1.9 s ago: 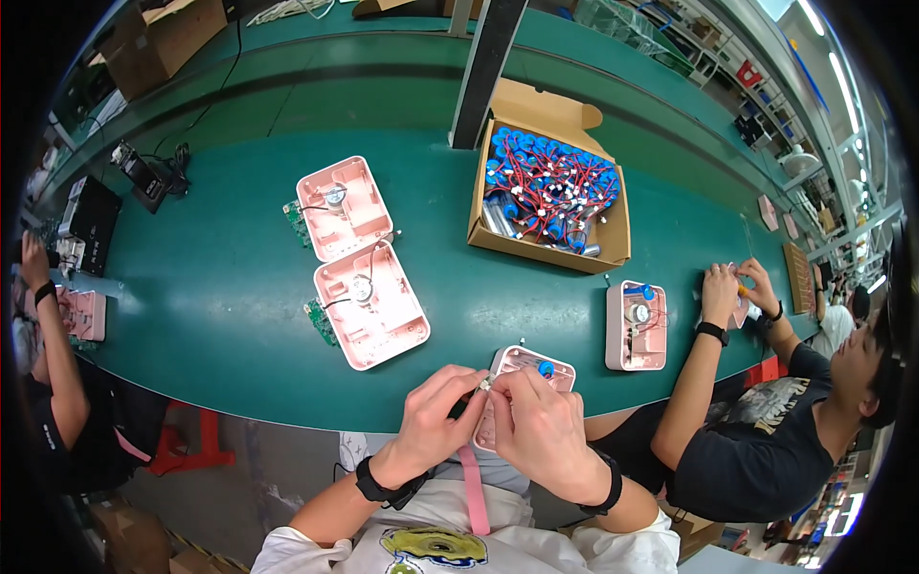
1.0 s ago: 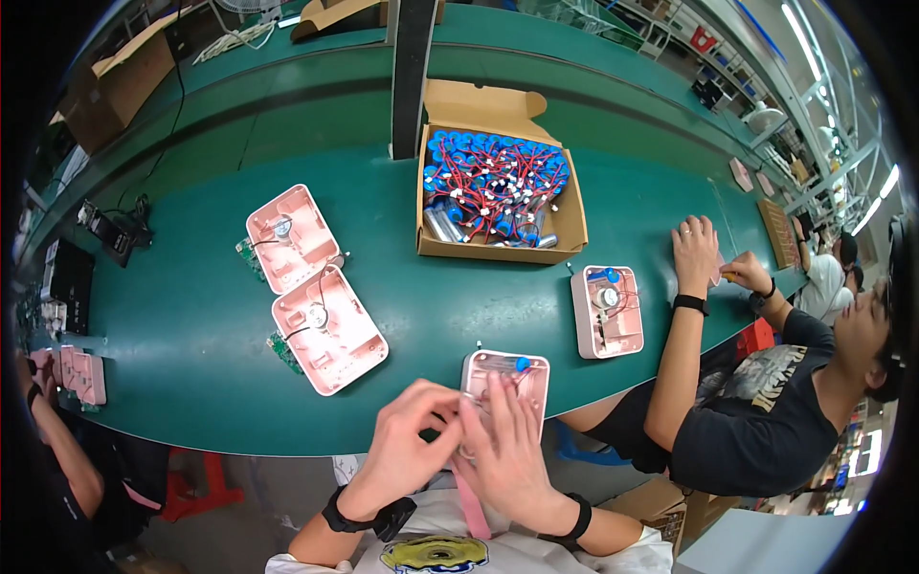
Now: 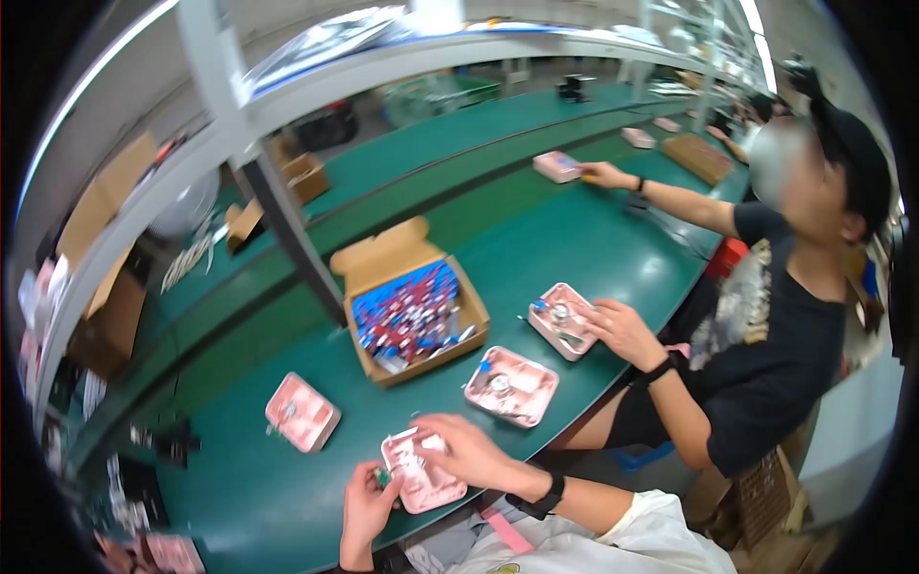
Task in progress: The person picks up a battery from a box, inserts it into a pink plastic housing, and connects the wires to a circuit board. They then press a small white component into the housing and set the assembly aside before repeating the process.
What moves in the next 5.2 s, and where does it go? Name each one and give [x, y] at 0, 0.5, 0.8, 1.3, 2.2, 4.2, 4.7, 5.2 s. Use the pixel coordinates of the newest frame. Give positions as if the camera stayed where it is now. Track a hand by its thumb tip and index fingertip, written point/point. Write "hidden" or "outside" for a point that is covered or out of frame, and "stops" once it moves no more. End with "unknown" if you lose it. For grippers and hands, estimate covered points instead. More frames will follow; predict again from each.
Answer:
pink plastic housing: [424, 471] [436, 477] [451, 465] stops
blue battery with wires: hidden hidden hidden hidden hidden [450, 339] [411, 411] [433, 430]
small green circuit board: [382, 476] [388, 470] [404, 468] [416, 468] stops
left hand: [404, 478]/[390, 465] [403, 469]/[398, 464] [419, 468]/[407, 459] [432, 471]/[420, 463] [436, 471]/[427, 456] [424, 475]/[417, 462] stops
right hand: [420, 450]/[416, 419] [414, 449]/[408, 439] [441, 433]/[434, 428] [454, 429]/[445, 424] [447, 459]/[446, 455] [455, 324]/[452, 310] [428, 392]/[423, 379] [440, 422]/[436, 414]

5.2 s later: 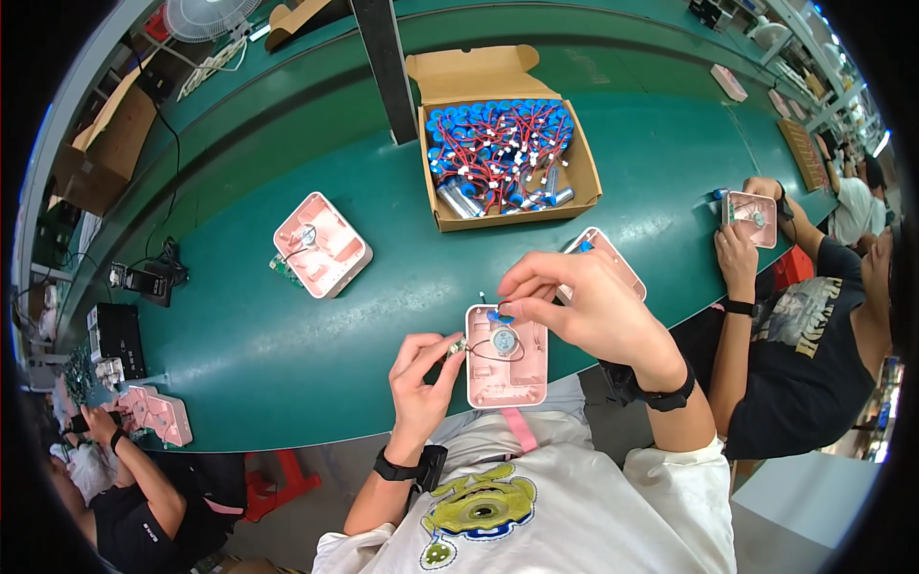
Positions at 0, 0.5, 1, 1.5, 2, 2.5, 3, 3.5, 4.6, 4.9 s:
pink plastic housing: [507, 356] [507, 356] [507, 356] [507, 356] [507, 356] [507, 356] [507, 356] [507, 356] [592, 286] [614, 276]
blue battery with wires: [501, 316] [499, 323] [495, 318] [497, 319] [495, 322] [497, 314] [491, 313] [491, 313] [565, 279] [593, 258]
left hand: [460, 354]/[456, 335] [461, 354]/[460, 333] [460, 349]/[460, 330] [460, 351]/[459, 329] [462, 351]/[460, 328] [466, 352]/[462, 328] [469, 355]/[470, 330] [468, 354]/[472, 329] [300, 278]/[272, 263] [315, 285]/[284, 264]
right hand: [514, 308]/[511, 295] [512, 365]/[492, 351] [519, 337]/[500, 330] [516, 334]/[506, 324] [512, 332]/[506, 323] [496, 349]/[495, 339] [497, 348]/[493, 340] [496, 357]/[488, 343] [574, 335]/[566, 293] [595, 337]/[599, 303]

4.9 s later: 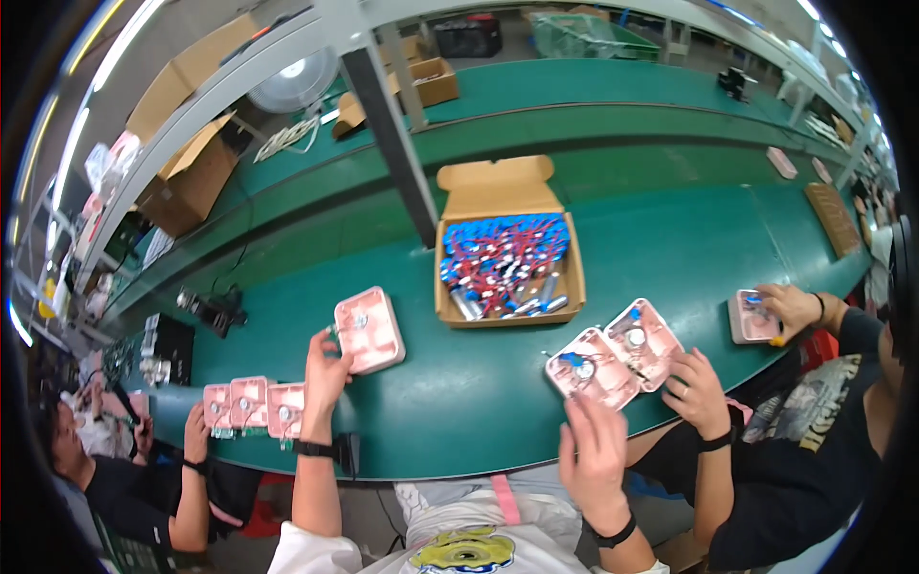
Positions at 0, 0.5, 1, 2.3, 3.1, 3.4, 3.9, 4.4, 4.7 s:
pink plastic housing: [369, 330] [483, 415] [497, 424] stops
small green circuit board: [333, 340] [441, 413] [458, 417] stops
left hand: [350, 355]/[328, 333] [454, 436]/[431, 395] [478, 435]/[466, 404] [468, 441]/[471, 431] [464, 421]/[466, 404] [466, 423]/[467, 407] [465, 423]/[468, 410] [467, 425]/[469, 412] [468, 420]/[466, 404]
right hand: [568, 429]/[568, 398] [470, 418]/[468, 400] [511, 404]/[512, 397] [480, 439]/[484, 431] [478, 419]/[485, 416] [480, 422]/[485, 418] [484, 420]/[485, 417] [484, 418]/[483, 417] [496, 405]/[495, 386]

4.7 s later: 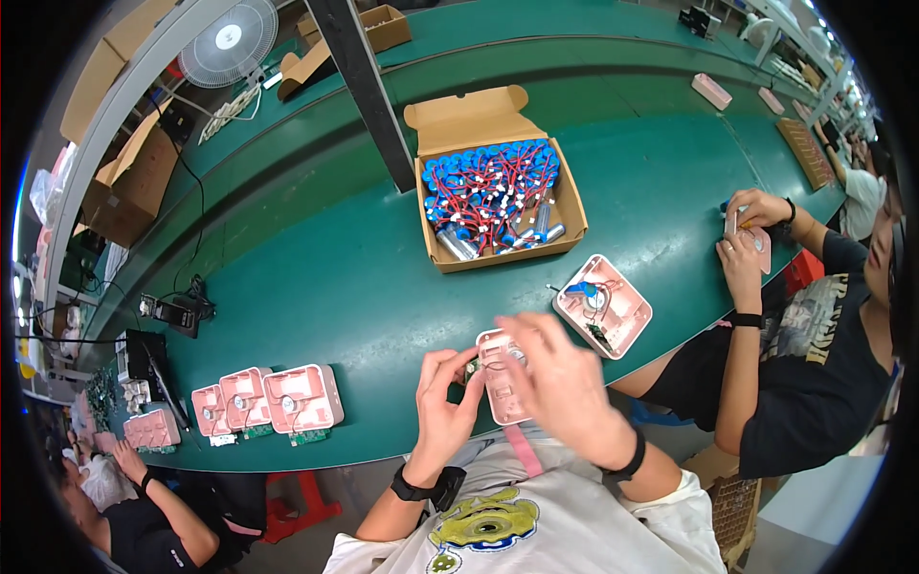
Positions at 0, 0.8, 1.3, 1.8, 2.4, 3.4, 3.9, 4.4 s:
blue battery with wires: hidden [529, 235] [516, 275] hidden hidden [503, 344] stops
right hand: [513, 349]/[510, 329] [537, 211]/[539, 218] [536, 247]/[530, 260] [511, 319]/[509, 325] [500, 342]/[497, 330] [499, 379]/[496, 372] [503, 377]/[502, 374] [505, 376]/[504, 377]

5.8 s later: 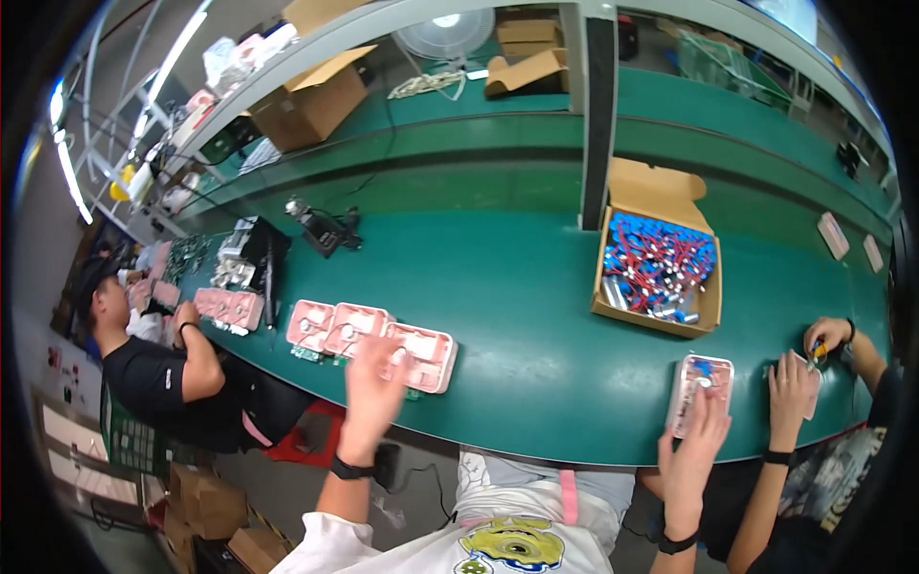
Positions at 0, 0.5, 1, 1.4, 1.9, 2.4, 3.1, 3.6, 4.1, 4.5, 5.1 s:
pink plastic housing: [699, 396] [721, 389] stops
pink plastic housing: [421, 357] [421, 357] [518, 405] [610, 408] [615, 414] [629, 420] stops
pink plastic housing: [355, 329] [355, 329] [456, 344] [509, 347] stops
pink plastic housing: [310, 326] [315, 317] [399, 295] [488, 269] [497, 277] stops
blue battery with wires: [702, 369] [719, 359] stops
small green circuit board: [401, 389] [401, 389] [490, 435] [573, 419] [573, 406] [600, 390] [609, 390] [609, 391] [610, 393] stops
left hand: [405, 358]/[400, 340] [345, 334]/[325, 315] [428, 337]/[413, 303] [494, 334]/[489, 289] [575, 415]/[579, 380] [606, 401]/[611, 369] [611, 404]/[614, 379] [608, 400]/[612, 385] [608, 401]/[609, 389] stops
right hand: [669, 437]/[700, 391] [498, 442]/[495, 386] [518, 453]/[538, 402] [576, 446]/[631, 401] [635, 381]/[650, 353] [676, 388]/[677, 379] [680, 388]/[685, 384] [629, 405]/[636, 402] [623, 402]/[630, 400] stops

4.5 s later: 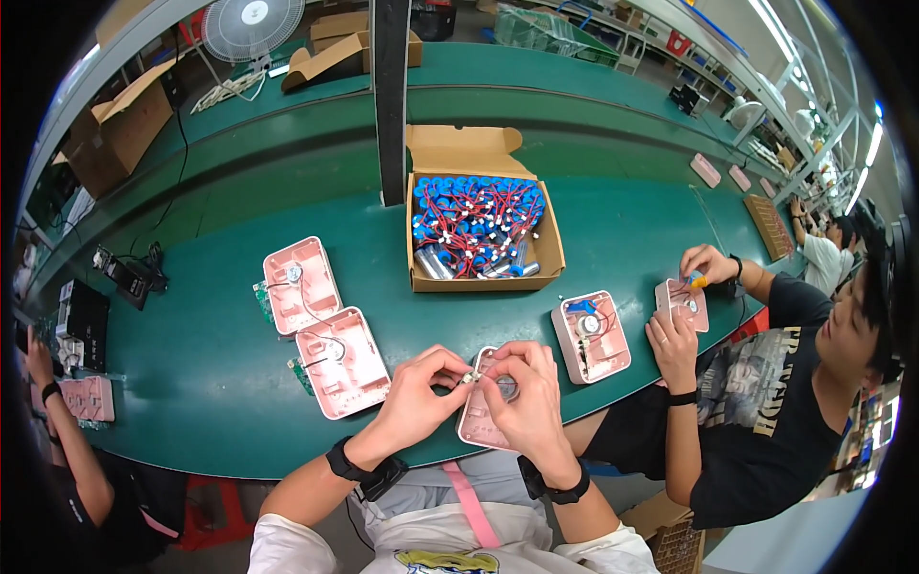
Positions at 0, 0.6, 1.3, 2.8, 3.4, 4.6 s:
blue battery with wires: hidden hidden [497, 268] [494, 364] [508, 363] [504, 361]
right hand: [487, 382]/[492, 378] [485, 381]/[488, 377] [508, 258]/[503, 244] [511, 366]/[513, 359] [487, 386]/[490, 380] [485, 390]/[490, 387]

